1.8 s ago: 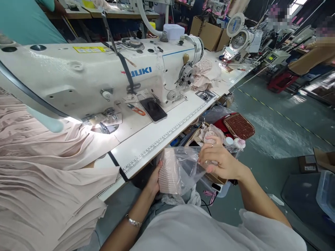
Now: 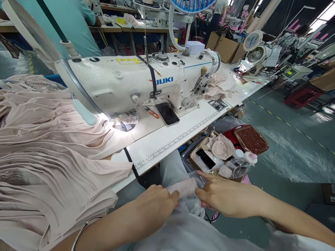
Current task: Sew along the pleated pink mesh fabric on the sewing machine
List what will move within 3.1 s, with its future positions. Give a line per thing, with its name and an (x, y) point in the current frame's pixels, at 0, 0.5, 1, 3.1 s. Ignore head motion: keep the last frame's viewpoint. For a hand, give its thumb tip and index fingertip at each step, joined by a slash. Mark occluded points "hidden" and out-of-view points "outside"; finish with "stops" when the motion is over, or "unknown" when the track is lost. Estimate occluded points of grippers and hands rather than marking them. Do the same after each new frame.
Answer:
clear plastic bag of pink fabric tabs: (184, 190) (181, 192) (181, 190) (227, 172)
left hand: (171, 202)/(170, 208) (179, 211)/(179, 220) unknown
right hand: (206, 195)/(203, 202) (203, 189)/(199, 191) (190, 198)/(190, 197) (216, 179)/(212, 174)

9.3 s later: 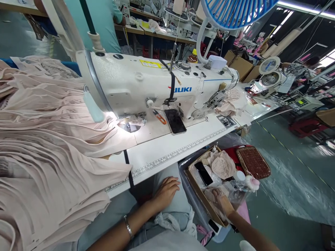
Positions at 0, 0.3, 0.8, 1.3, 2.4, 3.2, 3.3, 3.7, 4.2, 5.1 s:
small stack of pink fabric tabs: hidden hidden (209, 134) (199, 132) (200, 129) stops
left hand: (176, 189)/(181, 192) (175, 189)/(180, 191) (176, 204)/(183, 207) (155, 217)/(167, 215) unknown
right hand: (215, 200)/(210, 196) (224, 198)/(224, 195) (211, 141)/(217, 132) (196, 133)/(199, 129) (141, 138)/(145, 141) (136, 133)/(137, 136) (135, 133)/(137, 135) (135, 131)/(137, 135) (134, 132)/(135, 135) (145, 133)/(130, 132)

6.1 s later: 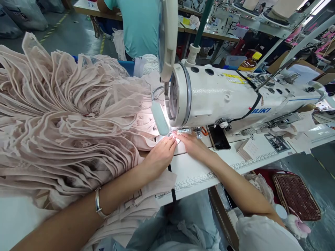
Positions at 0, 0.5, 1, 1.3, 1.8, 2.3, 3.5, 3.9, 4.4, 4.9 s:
pink mesh garment piece: (151, 143) (150, 142) (146, 138) (147, 138) (148, 140) (147, 139) (148, 137) (148, 136) (146, 133) (148, 131)
small pink fabric tab: (179, 146) (179, 145) (172, 144) (172, 145) (174, 144) (173, 143) (173, 145) (173, 145) (175, 146) (176, 144)
left hand: (171, 148)/(177, 142) (170, 147)/(177, 141) (161, 142)/(165, 143) (165, 143)/(167, 144) (167, 145)/(167, 149) (167, 146)/(168, 147) (165, 142)/(168, 141) (169, 145)/(165, 140) (168, 140)/(166, 138) (170, 139)/(168, 134)
right hand: (182, 140)/(170, 135) (182, 140)/(171, 136) (184, 143)/(172, 142) (184, 144)/(171, 141) (185, 142)/(176, 145) (182, 146)/(173, 149) (183, 144)/(171, 139) (184, 142)/(171, 136) (185, 138)/(178, 138) (186, 141)/(174, 137)

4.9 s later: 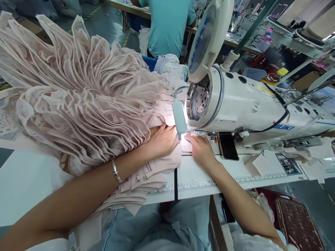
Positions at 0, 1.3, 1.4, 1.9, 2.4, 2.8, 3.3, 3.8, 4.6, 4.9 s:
pink mesh garment piece: (161, 126) (161, 124) (161, 124) (158, 116) (157, 122) stops
small pink fabric tab: (186, 145) (184, 141) (184, 141) (173, 124) (166, 124) (166, 124) hidden hidden hidden hidden
pink mesh garment piece: (162, 163) (162, 163) (162, 163) (162, 163) (153, 161) (166, 149) (165, 150) (170, 146) (160, 144) (161, 144)
small pink fabric tab: hidden hidden hidden hidden hidden hidden hidden (213, 163) (186, 147) (184, 147)
left hand: (180, 138)/(179, 133) (178, 140)/(178, 132) (178, 140)/(178, 131) (165, 125)/(165, 125) (141, 163)/(143, 166) (169, 169)/(180, 164) (175, 158)/(181, 156) (173, 150)/(182, 153) (177, 152)/(181, 146) (175, 151)/(179, 148)
right hand: (195, 143)/(184, 137) (189, 143)/(184, 135) (189, 142)/(184, 135) (196, 142)/(187, 139) (174, 166)/(173, 167) (187, 166)/(187, 170) (256, 163)/(257, 164) (229, 156)/(221, 158) (193, 149)/(190, 147) (188, 143)/(186, 144)

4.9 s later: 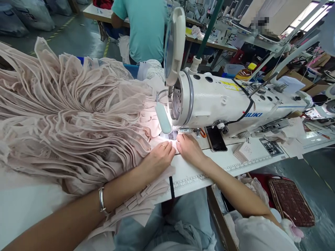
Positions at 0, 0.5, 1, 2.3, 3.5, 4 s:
pink mesh garment piece: (152, 148) (153, 147) (153, 147) (153, 144) (149, 136) (150, 136)
left hand: (167, 152)/(171, 149) (168, 155)/(176, 148) (169, 154)/(175, 146) (169, 149)/(176, 143) (164, 140)/(167, 140) (163, 141)/(168, 141)
right hand: (179, 142)/(177, 143) (179, 139)/(179, 143) (178, 141)/(175, 143) (184, 141)/(170, 137) (183, 144)/(172, 142) (185, 142)/(174, 140)

